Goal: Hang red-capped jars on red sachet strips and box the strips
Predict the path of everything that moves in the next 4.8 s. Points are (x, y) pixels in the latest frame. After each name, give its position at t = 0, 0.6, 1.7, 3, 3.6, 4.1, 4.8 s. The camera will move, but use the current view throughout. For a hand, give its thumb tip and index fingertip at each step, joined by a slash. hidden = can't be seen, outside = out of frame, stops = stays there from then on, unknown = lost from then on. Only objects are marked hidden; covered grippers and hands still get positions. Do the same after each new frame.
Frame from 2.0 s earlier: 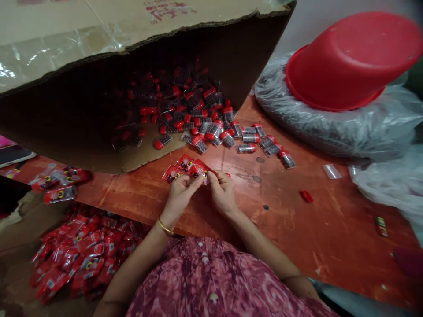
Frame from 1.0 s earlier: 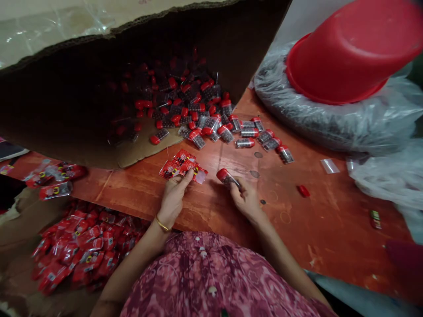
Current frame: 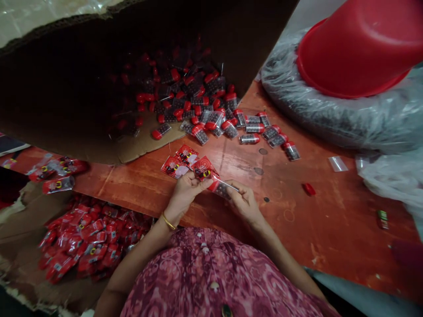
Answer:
red-capped clear jar: (219, 188) (211, 179) hidden hidden hidden hidden hidden
red-capped clear jar: (291, 151) (291, 151) (247, 163) (217, 170) (217, 170) (217, 168) (217, 191)
red printed sachet: hidden hidden hidden (178, 163) (189, 173) (189, 175) (197, 178)
right hand: (224, 188)/(220, 194) (217, 182)/(211, 186) (248, 166)/(246, 159) (192, 172)/(190, 167) (200, 175)/(200, 186) (215, 173)/(224, 159) (220, 187)/(213, 191)

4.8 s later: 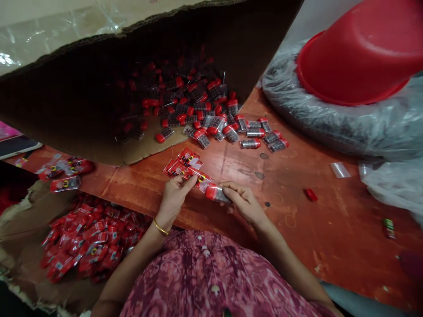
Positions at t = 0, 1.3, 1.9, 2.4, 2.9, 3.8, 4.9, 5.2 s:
red-capped clear jar: (217, 193) (204, 181) (201, 180) (162, 190) hidden hidden hidden hidden
red printed sachet: (198, 180) (196, 173) (194, 176) (156, 187) hidden hidden hidden hidden
red-capped clear jar: (278, 144) (278, 144) (278, 144) (278, 144) (250, 163) (221, 173) (225, 176) (225, 174)
red printed sachet: hidden hidden hidden hidden hidden (181, 167) (195, 178) (197, 179)
left hand: (199, 176)/(196, 180) (200, 176)/(206, 183) (207, 178)/(207, 180) (170, 193)/(169, 195) unknown
right hand: (220, 189)/(213, 193) (209, 183)/(204, 183) (207, 189)/(207, 185) (203, 175)/(211, 170) (244, 163)/(250, 150) (193, 175)/(193, 171) (220, 180)/(231, 170) (228, 179)/(228, 178)

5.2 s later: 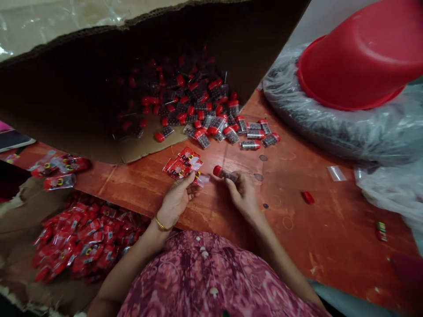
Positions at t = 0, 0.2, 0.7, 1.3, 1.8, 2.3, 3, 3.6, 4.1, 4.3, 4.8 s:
red-capped clear jar: (225, 175) (229, 190) (221, 191) (219, 189) (214, 186) (213, 186) (205, 184) (171, 189) hidden hidden hidden
red printed sachet: (198, 180) (200, 179) (200, 181) (197, 178) (203, 181) (198, 172) (195, 176) (162, 186) (74, 230) hidden hidden
red-capped clear jar: (250, 144) (250, 144) (250, 144) (250, 144) (250, 144) (250, 144) (250, 144) (250, 144) (239, 157) (231, 174) (226, 181)
red-capped clear jar: hidden hidden hidden hidden hidden hidden hidden hidden hidden (250, 159) (246, 167)
left hand: (198, 171)/(195, 177) (200, 173)/(198, 179) (201, 174)/(200, 181) (206, 180)/(204, 182) (206, 181)/(201, 173) (204, 178)/(202, 183) (208, 180)/(206, 186) (178, 190)/(176, 190) (94, 219)/(87, 212) (153, 185)/(152, 181) (179, 178)/(182, 171)
right hand: (228, 180)/(228, 179) (234, 191)/(232, 188) (226, 193)/(225, 193) (226, 192)/(222, 191) (216, 191)/(210, 193) (216, 193)/(212, 195) (209, 192)/(205, 194) (208, 169)/(213, 169) (240, 153)/(252, 143) (233, 168)/(241, 157) (219, 180)/(220, 171)

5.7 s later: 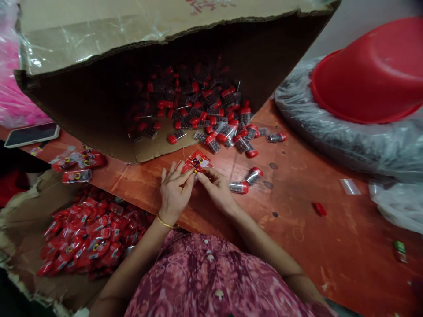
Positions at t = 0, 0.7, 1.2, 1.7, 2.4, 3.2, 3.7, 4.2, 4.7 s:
red-capped clear jar: (238, 188) (238, 188) (248, 191) (248, 195) (232, 208) (226, 201) (212, 187) (206, 185) (209, 178)
red printed sachet: (191, 170) (199, 179) (209, 187) (211, 187) (212, 191) (211, 184) (202, 176) (194, 173) (201, 171)
left hand: (193, 176)/(195, 169) (206, 183)/(203, 186) (211, 181)/(206, 186) (210, 178)/(207, 182) (214, 179)/(210, 185) (224, 191)/(217, 188) (212, 179)/(212, 184) (212, 176)/(212, 177) (210, 174)/(213, 186)
right hand: (198, 174)/(195, 175) (211, 182)/(209, 194) (239, 208)/(240, 203) (254, 200)/(245, 196) (239, 205)/(230, 211) (234, 200)/(224, 202) (219, 190)/(214, 191) (214, 189)/(211, 187) (216, 180)/(213, 182)

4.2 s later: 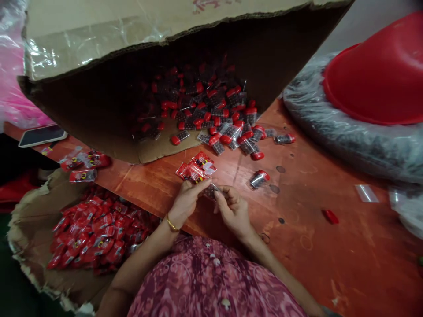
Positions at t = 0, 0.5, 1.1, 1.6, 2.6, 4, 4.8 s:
red-capped clear jar: (259, 179) (259, 179) (259, 179) (242, 177) (233, 173) (233, 171) (229, 198)
red printed sachet: hidden hidden hidden (190, 175) (191, 174) (200, 174) (209, 186)
left hand: (214, 180)/(214, 180) (212, 177)/(215, 190) (214, 183)/(213, 191) (89, 205)/(78, 199) (189, 172)/(190, 166) (201, 170)/(198, 175) (215, 182)/(212, 183)
right hand: (216, 193)/(213, 191) (218, 183)/(215, 185) (209, 191)/(208, 186) (241, 180)/(245, 168) (202, 180)/(201, 175) (233, 177)/(235, 166) (231, 202)/(224, 200)

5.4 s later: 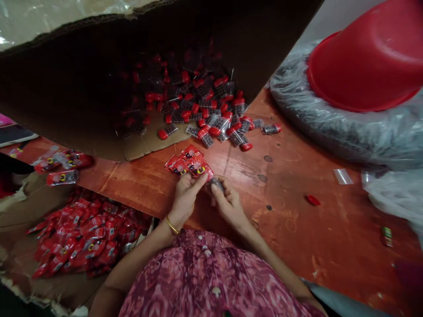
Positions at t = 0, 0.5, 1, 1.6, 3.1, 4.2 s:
red-capped clear jar: (241, 142) (241, 142) (241, 142) (241, 142) (233, 158) (218, 169)
left hand: (210, 175)/(207, 175) (209, 170)/(205, 173) (203, 169)/(205, 181) (213, 179)/(211, 178) unknown
right hand: (213, 186)/(209, 181) (208, 185)/(207, 183) (211, 181)/(208, 182) (203, 187)/(204, 183) (227, 163)/(235, 152) (184, 165)/(187, 166)

